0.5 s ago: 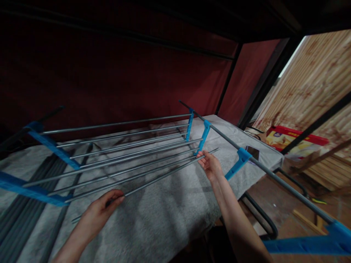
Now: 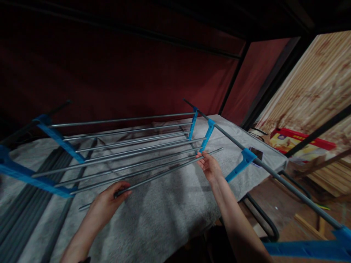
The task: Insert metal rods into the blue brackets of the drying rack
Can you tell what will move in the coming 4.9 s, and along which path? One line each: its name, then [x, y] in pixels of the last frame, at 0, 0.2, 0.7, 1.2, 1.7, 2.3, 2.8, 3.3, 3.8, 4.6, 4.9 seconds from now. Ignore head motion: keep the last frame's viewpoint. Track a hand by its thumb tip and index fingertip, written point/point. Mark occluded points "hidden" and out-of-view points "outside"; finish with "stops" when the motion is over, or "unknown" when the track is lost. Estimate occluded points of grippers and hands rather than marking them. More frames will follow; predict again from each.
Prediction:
grey metal rod: [161, 174] [162, 173] [164, 172] [167, 171] [168, 171] [189, 163] [181, 166] [179, 166] [176, 166] [173, 168] [169, 170]
left hand: [130, 191]/[128, 187] [131, 189]/[129, 186] [134, 187]/[135, 184] [139, 185]/[140, 182] [140, 185]/[143, 182] [123, 190]/[128, 186] [117, 190]/[115, 186] [110, 185]/[105, 183] [106, 184]/[101, 182] [108, 183]/[105, 182] [116, 184]/[114, 183]
right hand: [202, 153]/[204, 153] [200, 155]/[202, 153] [195, 157]/[197, 156] [192, 159]/[196, 157] [192, 158]/[197, 157] [198, 158]/[202, 159] [200, 158]/[202, 158] [198, 159]/[199, 158] [197, 159]/[197, 157] [189, 163]/[189, 161] [187, 165]/[187, 162]

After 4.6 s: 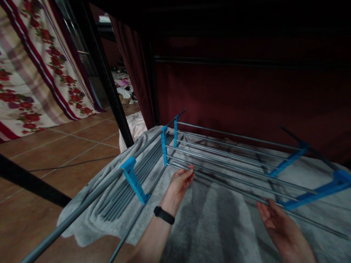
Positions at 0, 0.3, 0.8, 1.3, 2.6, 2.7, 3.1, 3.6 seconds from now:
grey metal rod: [250, 195] [245, 195] [222, 184] [217, 182] [202, 177] [203, 177] [209, 178] [210, 180]
left hand: [195, 170]/[192, 168] [202, 175]/[198, 172] [189, 168]/[185, 167] [191, 169]/[186, 167] [195, 175]/[194, 169] [195, 175]/[194, 169] [185, 170]/[188, 168] [184, 172]/[187, 169]
right hand: [268, 203]/[270, 201] [266, 204]/[268, 201] [282, 208]/[283, 207] [283, 208]/[286, 208] [288, 203]/[288, 206] [290, 204]/[291, 207] [296, 208]/[298, 208] [296, 209]/[302, 210]

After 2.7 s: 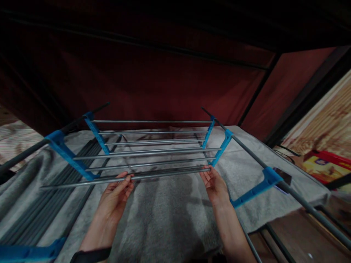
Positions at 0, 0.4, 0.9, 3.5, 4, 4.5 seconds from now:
grey metal rod: [138, 178] [146, 177] [148, 178] [164, 180] [162, 178] [162, 176]
left hand: [131, 180]/[128, 174] [118, 179]/[119, 176] [117, 183]/[118, 178] [113, 179]/[108, 178] [118, 178]/[113, 177] [124, 178]/[120, 175]

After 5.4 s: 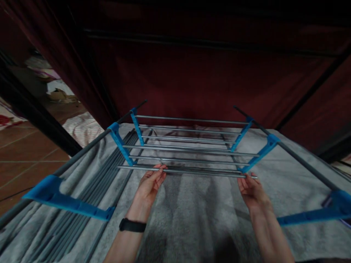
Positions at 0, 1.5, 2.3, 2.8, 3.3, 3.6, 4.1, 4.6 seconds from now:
grey metal rod: [185, 172] [197, 174] [203, 174] [208, 175] [207, 176] [209, 176] [208, 175] [205, 175]
left hand: [162, 171]/[160, 166] [157, 169]/[155, 168] [148, 165]/[145, 163] [148, 179]/[157, 164] [148, 178]/[157, 168] [149, 178]/[157, 168] [152, 174]/[159, 168] [151, 169]/[148, 165]
right hand: [245, 175]/[252, 175] [236, 178]/[239, 175] [249, 184]/[250, 177] [253, 184]/[255, 179] [255, 189]/[253, 178] [256, 190]/[254, 176] [255, 189]/[258, 178] [252, 186]/[255, 180]

